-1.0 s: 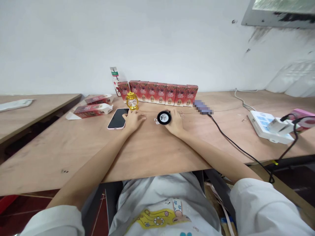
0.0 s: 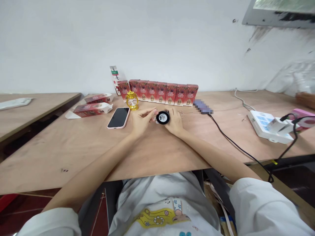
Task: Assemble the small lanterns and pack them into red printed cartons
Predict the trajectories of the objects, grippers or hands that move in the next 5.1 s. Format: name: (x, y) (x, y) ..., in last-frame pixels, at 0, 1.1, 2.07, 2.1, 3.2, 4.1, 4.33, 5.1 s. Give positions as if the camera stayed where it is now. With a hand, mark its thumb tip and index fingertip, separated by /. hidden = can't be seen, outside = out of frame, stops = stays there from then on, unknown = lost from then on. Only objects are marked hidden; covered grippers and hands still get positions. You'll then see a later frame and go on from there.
small black lantern: (163, 117) (162, 119) (162, 119) (162, 119) (162, 118) (159, 122) (159, 122) (167, 113)
left hand: (158, 110)/(158, 109) (161, 118)/(160, 119) (161, 118)/(160, 119) (160, 118)/(160, 119) (163, 149)/(162, 151) (157, 121)/(156, 122) (158, 121)/(156, 123) (152, 119)/(149, 119)
right hand: (164, 119)/(164, 111) (163, 119)/(162, 113) (163, 119)/(162, 112) (163, 119)/(162, 112) (165, 120)/(163, 113) (159, 122)/(158, 115) (158, 122)/(157, 116) (167, 118)/(168, 108)

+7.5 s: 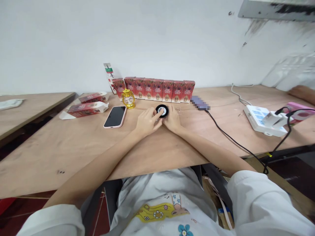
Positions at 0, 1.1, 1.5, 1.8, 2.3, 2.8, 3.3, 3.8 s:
small black lantern: (162, 111) (166, 108) stops
small white battery cover: (157, 120) (157, 120) (157, 120) (157, 120) (158, 120) (159, 121) (157, 121) (153, 114)
left hand: (161, 119)/(163, 111) (157, 121)/(158, 119) (157, 122)/(157, 120) (159, 123)/(159, 123) (158, 120)/(156, 121) (160, 123)/(160, 122) (161, 124)/(157, 122) (154, 114)/(152, 113)
right hand: (164, 117)/(163, 109) (158, 114)/(166, 101) (158, 113)/(166, 102) (158, 113)/(166, 102) (159, 113)/(167, 102) stops

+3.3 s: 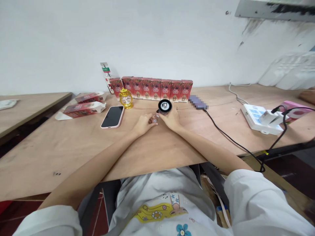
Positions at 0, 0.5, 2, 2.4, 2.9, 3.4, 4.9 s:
small black lantern: (165, 106) (164, 106) (160, 112) (160, 112) (160, 113) (158, 113) (142, 108)
small white battery cover: (155, 121) (150, 114) (159, 115) (159, 114) (160, 113) (158, 114) (141, 108)
left hand: (159, 123)/(155, 122) (152, 114)/(150, 113) (163, 121)/(159, 120) (161, 119)/(159, 119) (161, 118)/(158, 118) (162, 116)/(156, 109) (140, 108)/(140, 100)
right hand: (158, 113)/(166, 101) (159, 112)/(165, 103) (159, 116)/(162, 109) (158, 115)/(162, 109) (158, 115)/(161, 109) (157, 115)/(160, 109) (163, 115)/(161, 112)

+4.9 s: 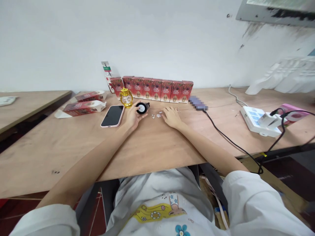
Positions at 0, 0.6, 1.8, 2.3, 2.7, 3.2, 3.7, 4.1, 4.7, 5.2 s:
small black lantern: (142, 108) (148, 111) (153, 112) (153, 112) (153, 112) (153, 110) stops
small white battery cover: (141, 108) (147, 113) (153, 113) (154, 113) (154, 113) (154, 113) (154, 113) (152, 113) stops
left hand: (140, 108)/(140, 100) (146, 112)/(148, 104) (156, 115)/(153, 106) (157, 115)/(153, 106) (157, 115)/(154, 106) (157, 115)/(154, 106) (156, 114)/(154, 107) stops
right hand: (163, 115)/(161, 112) (164, 116)/(162, 115) (159, 112)/(159, 110) (158, 112)/(158, 113) (158, 112)/(158, 113) (158, 112)/(159, 113) (158, 112)/(159, 113) (159, 114)/(158, 105) (155, 119)/(152, 106) (156, 120)/(152, 107)

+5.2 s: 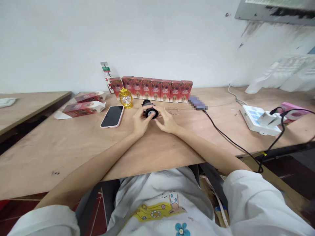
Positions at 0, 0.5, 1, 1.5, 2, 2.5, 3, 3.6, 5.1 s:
small black lantern: (150, 110) (150, 110) (151, 107) (146, 105) (140, 107) stops
small white battery cover: (152, 114) (151, 114) (153, 114) (145, 112) (139, 109) hidden hidden hidden hidden
thin pale stick: hidden hidden hidden hidden hidden hidden (168, 117) (168, 112) (161, 111)
left hand: (154, 113)/(152, 107) (154, 113)/(152, 107) (156, 113)/(154, 107) (151, 110)/(150, 105) (149, 110)/(139, 103) (135, 103)/(132, 107) stops
right hand: (156, 120)/(151, 107) (156, 119)/(152, 107) (171, 110)/(174, 104) (170, 111)/(172, 108) (168, 111)/(163, 105) (171, 111)/(165, 104) (173, 110)/(169, 107) (171, 109)/(168, 109) (164, 110)/(165, 111)

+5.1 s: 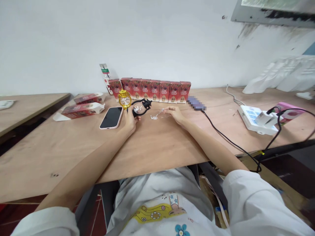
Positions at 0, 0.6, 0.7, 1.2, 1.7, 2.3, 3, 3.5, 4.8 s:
thin pale stick: (160, 112) (161, 111) (161, 111) (163, 110) (166, 108) (164, 112) (160, 118) stops
left hand: (133, 104)/(133, 108) (133, 104)/(134, 107) (132, 103)/(134, 106) (133, 103)/(134, 108) (133, 105)/(134, 108) (133, 103)/(134, 108) (134, 103)/(135, 108) (134, 103)/(134, 108) (143, 110)/(134, 107)
right hand: (163, 110)/(164, 112) (162, 111)/(165, 109) (163, 110)/(165, 109) (166, 108)/(168, 109) (167, 107)/(166, 110) (168, 107)/(169, 107) (167, 109)/(166, 114) (164, 109)/(162, 114) (171, 110)/(173, 101)

